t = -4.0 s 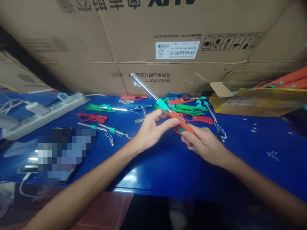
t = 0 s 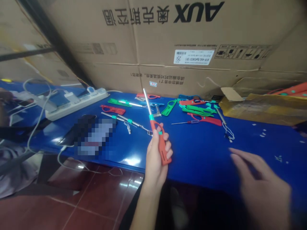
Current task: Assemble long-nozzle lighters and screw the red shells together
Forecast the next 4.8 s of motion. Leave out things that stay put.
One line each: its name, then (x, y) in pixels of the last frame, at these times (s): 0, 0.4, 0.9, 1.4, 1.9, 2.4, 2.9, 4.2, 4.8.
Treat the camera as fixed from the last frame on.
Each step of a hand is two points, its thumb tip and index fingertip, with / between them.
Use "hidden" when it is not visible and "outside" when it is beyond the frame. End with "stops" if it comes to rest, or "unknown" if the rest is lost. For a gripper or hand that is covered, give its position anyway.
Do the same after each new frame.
red long-nozzle lighter: (154, 126) (154, 128) (155, 128) (147, 130) (146, 130) (148, 130) (168, 121) (167, 120) (171, 120)
screwdriver with translucent red handle: (187, 122) (187, 122) (187, 122) (187, 122) (187, 122) (187, 122) (187, 122) hidden (207, 159)
left hand: (158, 130)/(164, 127) (154, 131)/(163, 125) (155, 134)/(166, 127) (150, 139)/(159, 126) (152, 138)/(159, 125) (154, 138)/(161, 126) (181, 142)/(184, 136) (163, 132)/(175, 148) (167, 133)/(177, 149)
right hand: (239, 160)/(233, 153) (176, 163)/(174, 166) (176, 162)/(177, 168) (176, 162)/(177, 167) (178, 162)/(177, 166) (178, 160)/(178, 159) (177, 161)/(178, 152) unknown

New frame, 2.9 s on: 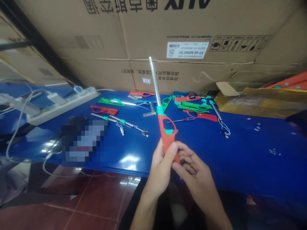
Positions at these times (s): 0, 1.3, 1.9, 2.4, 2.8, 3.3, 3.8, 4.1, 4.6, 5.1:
red long-nozzle lighter: (162, 119) (161, 118) (165, 118) (165, 118) (164, 118) (167, 117) (172, 117) (167, 116) (160, 114) (171, 115)
screwdriver with translucent red handle: (184, 119) hidden (203, 161) (203, 163) (201, 164) (203, 162) (207, 156) (204, 156) (194, 154) (196, 170)
left hand: (175, 141)/(179, 135) (156, 131)/(169, 148) (161, 133)/(171, 149) (161, 133)/(170, 150) (162, 132)/(171, 150) (165, 133)/(174, 148) (169, 133)/(175, 146) (165, 133)/(172, 144) (160, 132)/(165, 138) (165, 133)/(172, 136)

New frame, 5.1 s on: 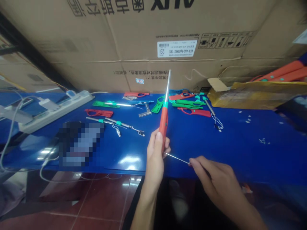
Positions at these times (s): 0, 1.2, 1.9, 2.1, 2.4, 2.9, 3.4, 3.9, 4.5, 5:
screwdriver with translucent red handle: (189, 164) (193, 156) (189, 153) (188, 153) (188, 155) stops
left hand: (160, 131)/(167, 133) (163, 131)/(169, 131) (160, 130)/(166, 131) (157, 130)/(164, 131) (159, 130)/(165, 130) (159, 130)/(165, 132) (159, 130)/(165, 131) (158, 130)/(163, 129) (157, 131)/(163, 128) (157, 130)/(161, 127)
right hand: (191, 163)/(192, 170) (194, 159)/(194, 156) (191, 156)/(189, 153) (188, 154)/(189, 157) (189, 158)/(187, 155) (192, 157)/(187, 155) (189, 158)/(188, 158) (189, 158)/(191, 158) (188, 156)/(190, 161) (188, 156)/(190, 160)

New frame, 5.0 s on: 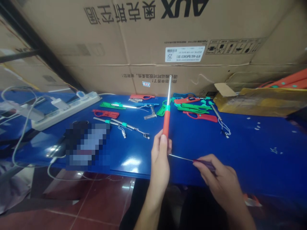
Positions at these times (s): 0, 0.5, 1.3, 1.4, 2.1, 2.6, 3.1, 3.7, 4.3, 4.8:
red long-nozzle lighter: (167, 117) (165, 117) (171, 117) (169, 117) (175, 118) (174, 118) (170, 118) (171, 117) (174, 118) (176, 117)
screwdriver with translucent red handle: (194, 161) (194, 160) (195, 162) (195, 161) (194, 161) (195, 166) (188, 164) (187, 163) (185, 165) (191, 165)
left hand: (164, 133)/(167, 130) (163, 133)/(166, 130) (166, 134)/(174, 136) (165, 134)/(173, 137) (169, 134)/(176, 137) (170, 134)/(177, 142) (164, 135)/(170, 135) (165, 135)/(171, 135) (167, 136)/(172, 133) (167, 142)/(169, 133)
right hand: (195, 162)/(196, 166) (195, 163)/(195, 161) (195, 164)/(195, 163) (195, 164)/(195, 159) (194, 158)/(200, 171) (196, 171)/(193, 167) (190, 167)/(186, 167) (190, 163)/(187, 169) (192, 170)/(183, 169) (192, 160)/(190, 171)

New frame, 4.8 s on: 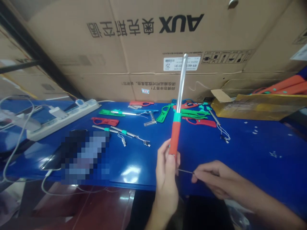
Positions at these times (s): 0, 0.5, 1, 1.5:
red long-nozzle lighter: (177, 125) (179, 125) (192, 113) (187, 116)
screwdriver with translucent red handle: (194, 173) (194, 131) stops
left hand: (169, 151)/(170, 140) (182, 154)/(174, 139) (193, 162)/(186, 140) (193, 160)/(183, 139)
right hand: (195, 168)/(193, 179) (194, 141)/(191, 132) (194, 116)/(192, 115) (194, 120)/(191, 112)

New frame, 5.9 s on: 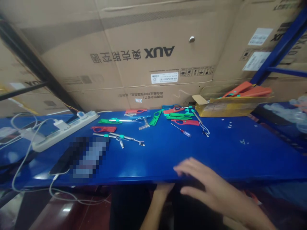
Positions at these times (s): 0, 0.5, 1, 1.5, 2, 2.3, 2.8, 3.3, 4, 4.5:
green lighter shell half: (155, 118) (159, 120) (158, 130) (159, 137) (168, 129) stops
metal nozzle tube with teal collar and wires: (122, 137) (122, 137) (122, 137) (122, 135) (152, 115) (158, 122) (157, 121) (156, 122) (157, 126) (152, 124)
right hand: (183, 197)/(173, 174) (157, 137)/(157, 129) (165, 138)/(161, 134) (170, 142)/(166, 140) (175, 123)/(174, 115) (180, 122)/(176, 122) (176, 124)/(174, 123) (171, 137)/(173, 127) (180, 127)/(179, 122) (175, 129)/(171, 125)

